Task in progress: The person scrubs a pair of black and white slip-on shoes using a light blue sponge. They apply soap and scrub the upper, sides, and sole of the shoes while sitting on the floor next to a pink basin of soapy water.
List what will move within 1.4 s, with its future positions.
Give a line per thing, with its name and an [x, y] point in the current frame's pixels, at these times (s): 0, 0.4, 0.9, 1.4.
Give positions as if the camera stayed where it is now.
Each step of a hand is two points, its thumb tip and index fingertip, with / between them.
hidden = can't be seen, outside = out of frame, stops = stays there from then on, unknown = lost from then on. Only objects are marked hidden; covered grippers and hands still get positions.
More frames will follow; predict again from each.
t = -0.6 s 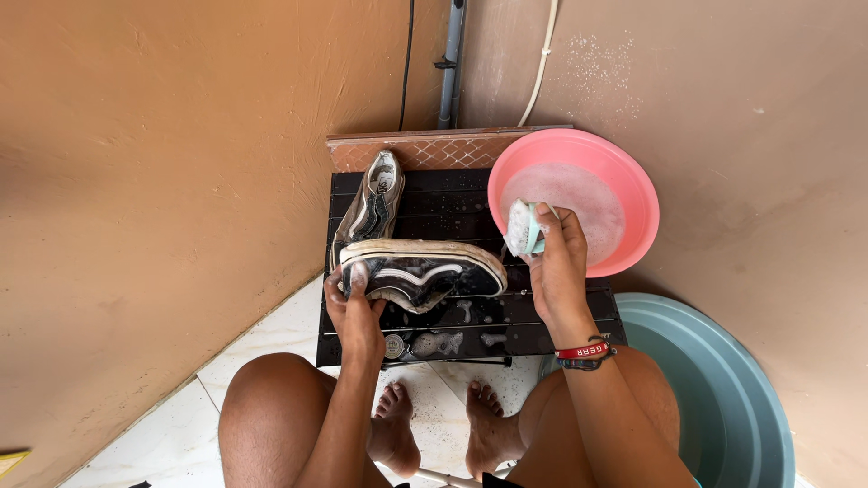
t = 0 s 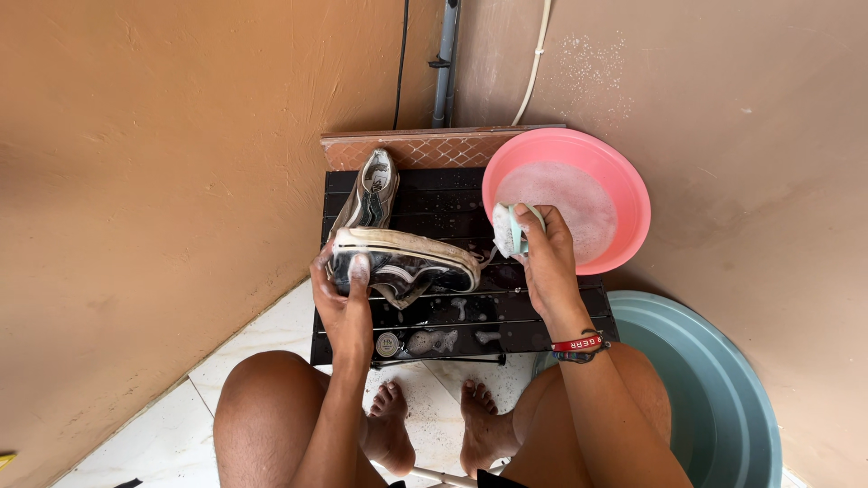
black and white sneaker: [404, 264] [400, 276] [453, 331] [461, 287]
light blue scrubbing sponge: [510, 229] [500, 234] [506, 234] [484, 245]
left hand: [355, 258]/[329, 243] [386, 279]/[331, 255] [465, 387]/[427, 381] [482, 348]/[437, 329]
right hand: [519, 207]/[521, 218] [500, 214]/[508, 223] [508, 215]/[513, 226] [475, 233]/[490, 239]

